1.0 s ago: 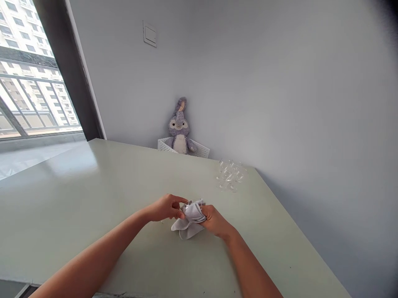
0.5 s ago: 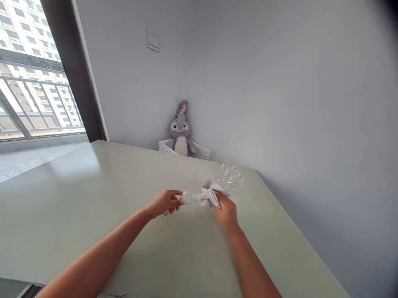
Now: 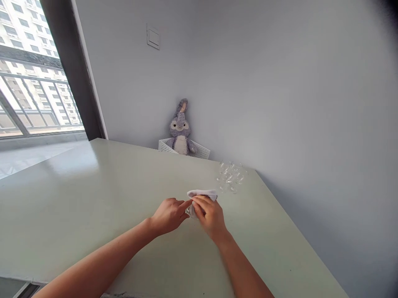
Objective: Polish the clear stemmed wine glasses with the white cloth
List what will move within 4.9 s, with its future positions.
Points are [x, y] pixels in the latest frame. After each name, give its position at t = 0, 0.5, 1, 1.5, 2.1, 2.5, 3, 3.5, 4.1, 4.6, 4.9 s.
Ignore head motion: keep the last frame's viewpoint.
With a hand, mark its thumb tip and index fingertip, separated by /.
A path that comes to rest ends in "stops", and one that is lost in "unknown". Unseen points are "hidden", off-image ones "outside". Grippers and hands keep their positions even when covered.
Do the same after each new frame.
white cloth: [201, 197] [196, 199] [190, 212] [195, 206] [190, 208] [184, 215] [172, 240] [172, 240] [172, 240] [172, 240] [184, 229]
clear stemmed wine glass: [191, 208] [190, 201] [196, 192] [185, 200] [179, 192] [174, 184] [174, 186] [222, 187] [233, 186] stops
left hand: [187, 214]/[192, 207] [187, 202]/[189, 186] [191, 208]/[194, 191] [188, 199]/[184, 190] [181, 191]/[184, 193] [178, 187]/[177, 181] [181, 193]/[172, 179] [193, 207]/[189, 188] [191, 215]/[196, 197] [178, 228]/[189, 221] [188, 209]/[188, 212]
right hand: [197, 204]/[191, 198] [204, 198]/[195, 194] [194, 204]/[188, 203] [193, 207]/[192, 209] [186, 219]/[185, 216] [195, 201]/[186, 207] [190, 209]/[189, 208] [214, 193]/[213, 193] [232, 192]/[230, 196] [233, 202]/[233, 204] [204, 201]/[201, 203]

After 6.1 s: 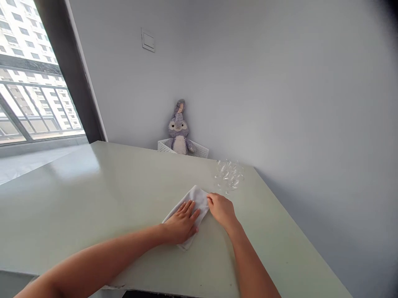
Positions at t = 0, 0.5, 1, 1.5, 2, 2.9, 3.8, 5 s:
white cloth: [188, 212] [172, 172] [96, 166] [50, 179] [143, 210] [199, 183] [249, 232] [190, 243]
clear stemmed wine glass: [228, 182] [228, 182] [228, 182] [228, 182] [228, 182] [228, 182] [228, 182] [216, 188]
left hand: [198, 229]/[201, 212] [178, 178]/[177, 171] [108, 166]/[101, 165] [72, 178]/[59, 177] [145, 234]/[152, 210] [204, 199]/[205, 187] [190, 210]/[194, 209] [193, 229]/[190, 229]
right hand: [211, 199]/[206, 200] [211, 202]/[208, 208] [208, 204]/[207, 211] [201, 203]/[199, 210] [197, 204]/[194, 210] [204, 194]/[199, 194] [245, 214]/[243, 212] [216, 195]/[217, 190]

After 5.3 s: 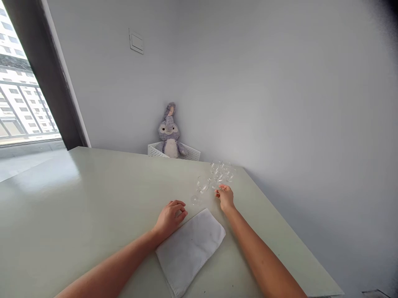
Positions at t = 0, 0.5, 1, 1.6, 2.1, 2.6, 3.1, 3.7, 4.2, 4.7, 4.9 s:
clear stemmed wine glass: [199, 191] [199, 191] [179, 185] [156, 178] [112, 168] [109, 170] [107, 174] [98, 177] stops
clear stemmed wine glass: [220, 181] [201, 185] [192, 195] [163, 185] [119, 174] [115, 174] [114, 169] stops
clear stemmed wine glass: hidden hidden [214, 172] [214, 172] [214, 172] [214, 172] [214, 172] [214, 174] [195, 177] [181, 181] [181, 181]
left hand: [185, 212]/[185, 216] [180, 208]/[180, 203] unknown
right hand: [216, 191]/[218, 186] [197, 191]/[199, 185] [190, 196]/[188, 188] [188, 198]/[187, 194] [188, 198]/[187, 195] [189, 198]/[186, 196] [189, 198]/[187, 197] [209, 181]/[216, 173] [193, 188]/[195, 179] [222, 189]/[226, 187] [224, 184]/[230, 182]

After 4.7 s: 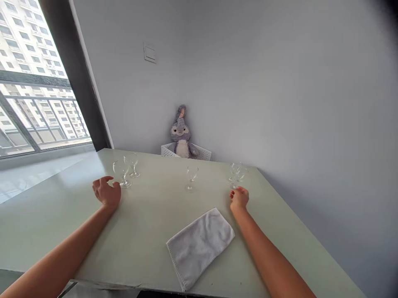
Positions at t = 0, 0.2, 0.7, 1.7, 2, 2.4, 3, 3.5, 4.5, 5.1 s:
clear stemmed wine glass: [192, 179] [192, 179] [194, 177] [113, 183] stops
clear stemmed wine glass: [236, 179] [236, 178] [224, 183] [222, 183] [222, 183] [214, 184] [176, 189] [162, 179] [149, 173] [142, 169]
clear stemmed wine glass: [237, 171] [237, 171] [237, 171] [237, 171] [237, 171] [237, 171] [233, 172] [227, 174] [209, 182] [148, 184]
left hand: [118, 183]/[116, 178] [151, 186]/[151, 179] [196, 187]/[193, 180] [121, 187]/[120, 185] [121, 187]/[118, 183] [122, 192]/[118, 189] [178, 198]/[173, 192] [163, 185]/[163, 183] unknown
right hand: [232, 188]/[236, 186] [234, 183]/[240, 181] [220, 185]/[221, 183] [217, 186]/[219, 184] [217, 186]/[219, 184] [211, 189]/[211, 185] [227, 183]/[234, 178] [222, 179]/[223, 177] [205, 191]/[203, 188] [159, 191]/[157, 184]

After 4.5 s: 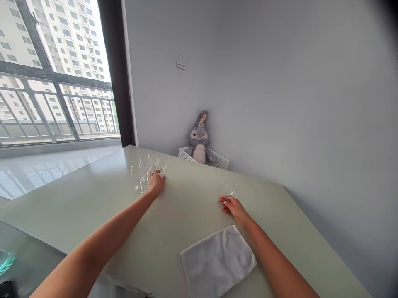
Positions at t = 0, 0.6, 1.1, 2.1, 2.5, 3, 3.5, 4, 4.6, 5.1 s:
white cloth: [218, 261] [218, 261] [218, 261] [218, 258] [208, 247] [188, 194] [231, 183] [285, 223] [241, 225] [181, 233]
clear stemmed wine glass: [168, 175] [161, 170] stops
clear stemmed wine glass: [229, 194] [167, 185] [153, 182] [152, 176] stops
right hand: [223, 203]/[221, 199] [176, 195]/[174, 187] [218, 223]/[212, 222] [225, 246]/[225, 241] [203, 231]/[205, 227] [178, 195]/[184, 183] [224, 179]/[230, 176] [272, 213]/[280, 209] [230, 219]/[234, 206] [167, 241]/[169, 211]

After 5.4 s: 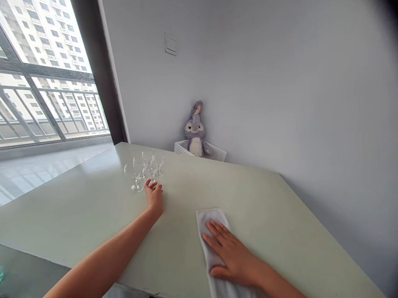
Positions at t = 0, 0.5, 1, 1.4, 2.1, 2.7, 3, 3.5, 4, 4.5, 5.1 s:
white cloth: [221, 251] [224, 253] [225, 223] [236, 216] [217, 230] [220, 228] [220, 235] [222, 223] [220, 225] stops
clear stemmed wine glass: [150, 173] [150, 173] [152, 172] [192, 178] [203, 197] [212, 203] [213, 209] [210, 202] [214, 203] [214, 205] [216, 206]
left hand: [161, 185]/[152, 179] [161, 183]/[148, 176] [162, 175]/[151, 170] [198, 184]/[187, 174] [206, 206]/[207, 190] [211, 208]/[216, 196] [212, 213]/[213, 207] [211, 211]/[209, 194] [213, 210]/[217, 198] [213, 209]/[214, 200] [218, 213]/[212, 202]
right hand: [215, 276]/[205, 236] [214, 239]/[207, 234] [226, 202]/[217, 201] [243, 198]/[237, 198] [215, 217]/[208, 203] [224, 212]/[218, 213] [220, 220]/[214, 219] [222, 210]/[217, 207] [225, 204]/[221, 207] [221, 210]/[217, 214] [224, 208]/[220, 210]

